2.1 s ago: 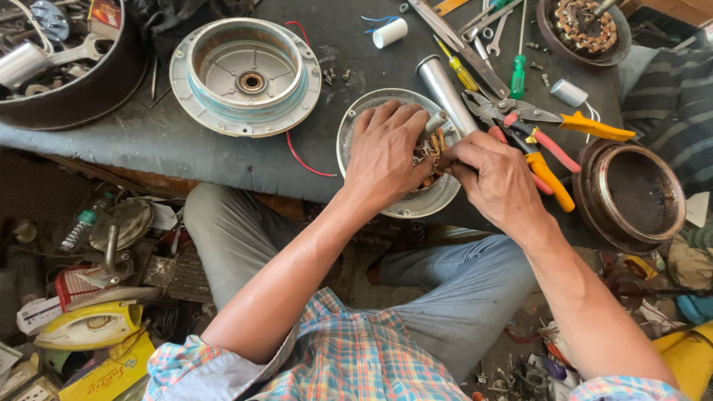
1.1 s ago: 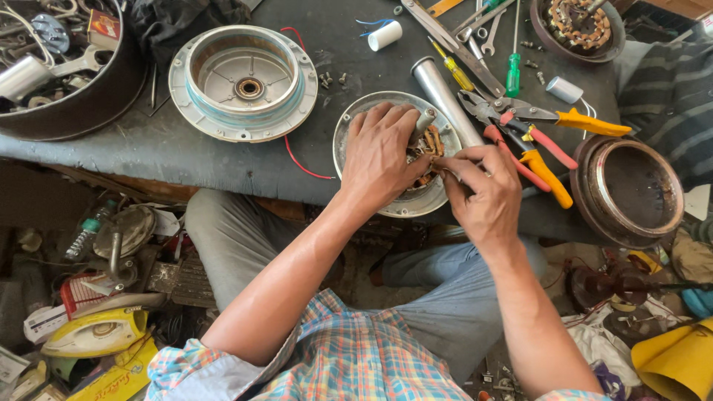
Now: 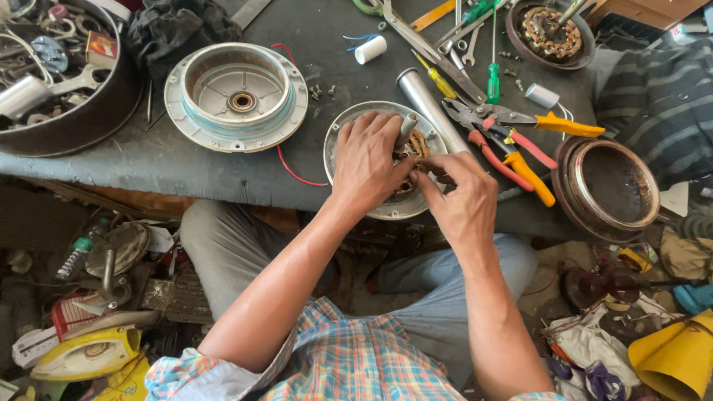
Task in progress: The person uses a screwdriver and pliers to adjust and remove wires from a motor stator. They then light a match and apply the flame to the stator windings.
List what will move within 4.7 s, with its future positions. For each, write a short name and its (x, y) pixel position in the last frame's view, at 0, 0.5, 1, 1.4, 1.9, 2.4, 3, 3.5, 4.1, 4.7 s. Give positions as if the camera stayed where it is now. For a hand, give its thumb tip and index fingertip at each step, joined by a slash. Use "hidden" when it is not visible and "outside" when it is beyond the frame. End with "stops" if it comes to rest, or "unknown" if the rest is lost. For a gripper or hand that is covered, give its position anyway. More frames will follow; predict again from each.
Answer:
red-handled pliers: (491, 133) (491, 133) (491, 133) (491, 133) (481, 132) (509, 154) (480, 191) (473, 188) (471, 186) (468, 208)
left hand: (413, 160)/(402, 120) (410, 158)/(400, 118) (411, 159)/(398, 120) (407, 168)/(393, 101) (409, 184)/(416, 122) (404, 163)/(413, 116) (405, 165)/(411, 119) (404, 164)/(407, 120) (403, 167)/(405, 117) (416, 188)/(401, 102)
right hand: (415, 173)/(426, 158) (424, 173)/(424, 158) (455, 172)/(460, 154) (521, 182)/(527, 159) (495, 171)/(497, 142) (532, 191)/(540, 176) (524, 218)/(508, 197) (518, 216)/(504, 191) (520, 210)/(507, 194) (500, 241)/(492, 225)

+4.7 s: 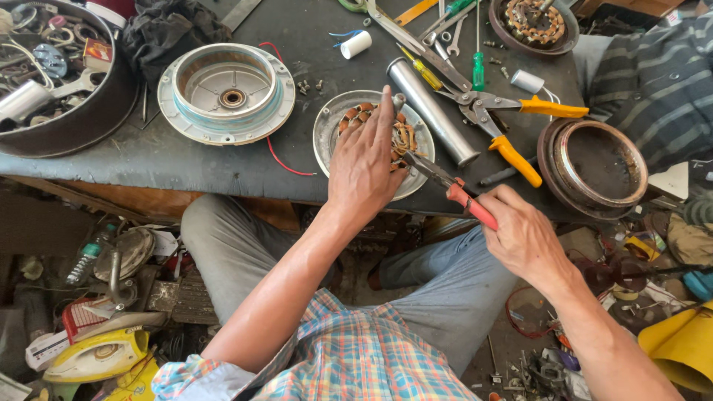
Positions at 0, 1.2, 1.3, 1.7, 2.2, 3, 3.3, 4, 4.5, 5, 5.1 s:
red-handled pliers: (457, 192) (470, 191) (469, 190) (463, 176) (459, 175) (468, 188) (502, 199) (489, 132) (482, 137) stops
left hand: (403, 173)/(380, 87) (406, 174)/(373, 92) (410, 173)/(372, 93) (408, 175)/(372, 92) (407, 176)/(373, 94) (412, 176)/(372, 92) (421, 166)/(377, 94) (405, 163)/(379, 90) (399, 162)/(374, 89) stops
right hand: (490, 222)/(481, 207) (501, 225)/(489, 202) (502, 221)/(488, 197) (507, 208)/(487, 183) (505, 203)/(489, 186) (468, 225)/(459, 223) (496, 234)/(490, 206) (492, 167)/(501, 138) (421, 164)/(423, 147) (414, 152)/(416, 141) (416, 153)/(417, 140)

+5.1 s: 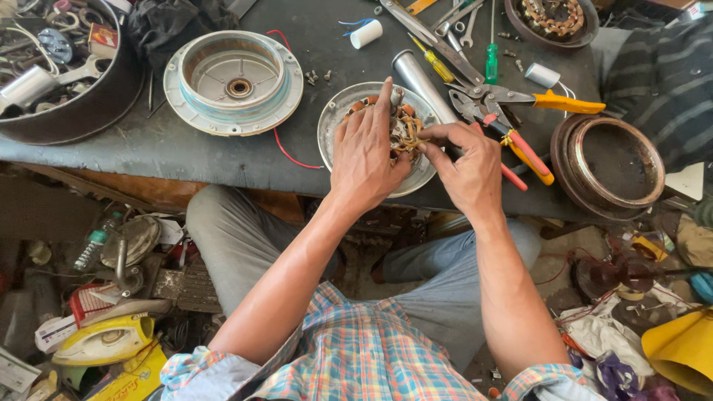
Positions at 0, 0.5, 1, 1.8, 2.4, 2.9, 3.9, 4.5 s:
small tan wire sleeve: (418, 140) (424, 150) (421, 145) (419, 139) (443, 123) (475, 125) hidden hidden
left hand: (404, 157)/(381, 79) (405, 164)/(379, 79) (409, 160)/(375, 79) (416, 145)/(420, 82) (404, 143)/(415, 78) (402, 145)/(411, 79) (399, 141)/(406, 80) (400, 139)/(417, 83)
right hand: (423, 146)/(425, 132) (434, 157)/(437, 147) (435, 151)/(438, 139) (431, 142)/(432, 128) (441, 125)/(442, 117) (474, 126)/(475, 112) (422, 136)/(423, 136) (421, 139)/(421, 136)

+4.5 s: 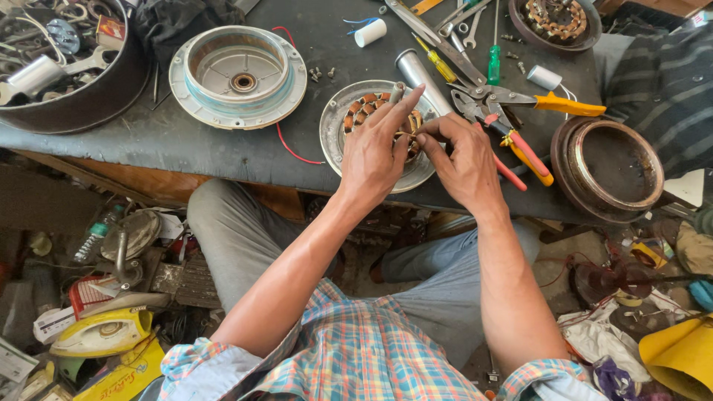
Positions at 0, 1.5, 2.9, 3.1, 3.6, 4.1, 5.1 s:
left hand: (402, 137)/(420, 81) (398, 140)/(416, 83) (397, 143)/(392, 79) (399, 147)/(394, 84) (394, 148)/(390, 77) (395, 150)/(396, 77) (396, 149)/(402, 82)
right hand: (423, 137)/(424, 134) (412, 150)/(415, 142) (406, 147)/(411, 140) (406, 147)/(412, 140) (404, 151)/(409, 144) (405, 154)/(408, 147) (409, 146)/(411, 142)

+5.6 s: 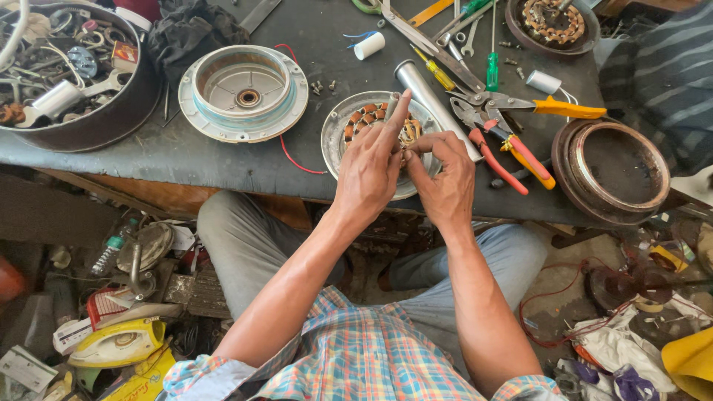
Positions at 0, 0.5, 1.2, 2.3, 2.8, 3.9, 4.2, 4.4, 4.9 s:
left hand: (396, 156)/(400, 89) (392, 156)/(387, 89) (395, 160)/(381, 84) (403, 160)/(390, 84) (409, 167)/(404, 97) (413, 157)/(415, 92) (414, 150)/(411, 89) stops
right hand: (409, 154)/(411, 149) (408, 153)/(412, 149) (410, 155)/(414, 149) (415, 162)/(419, 143) (421, 166)/(429, 154) (434, 152)/(441, 141) (521, 136)/(523, 105) (553, 155)/(558, 99) (549, 117)/(543, 98)

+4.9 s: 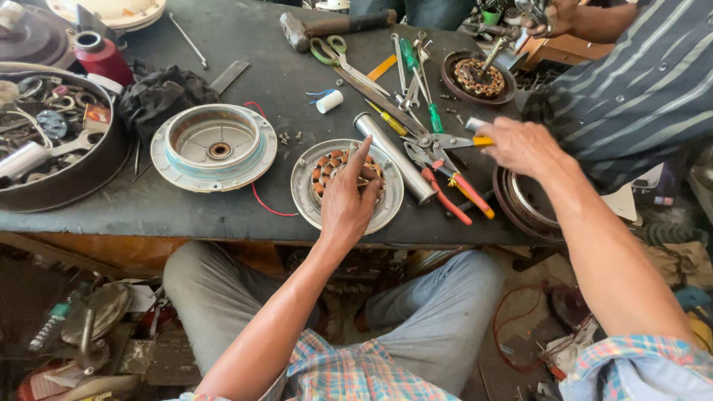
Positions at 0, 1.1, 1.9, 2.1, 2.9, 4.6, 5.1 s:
yellow-handled tin snips: (457, 144) (523, 199) (418, 250) (414, 247) (413, 247) hidden hidden
left hand: (377, 183)/(368, 135) (379, 187)/(373, 135) (381, 188)/(375, 137) (382, 188)/(375, 136) (380, 188)/(372, 136) (185, 111)/(142, 54) outside
right hand: (485, 154)/(479, 139) (531, 291)/(520, 247) (425, 305)/(436, 246) (423, 300)/(431, 242) (422, 300)/(428, 243) unknown

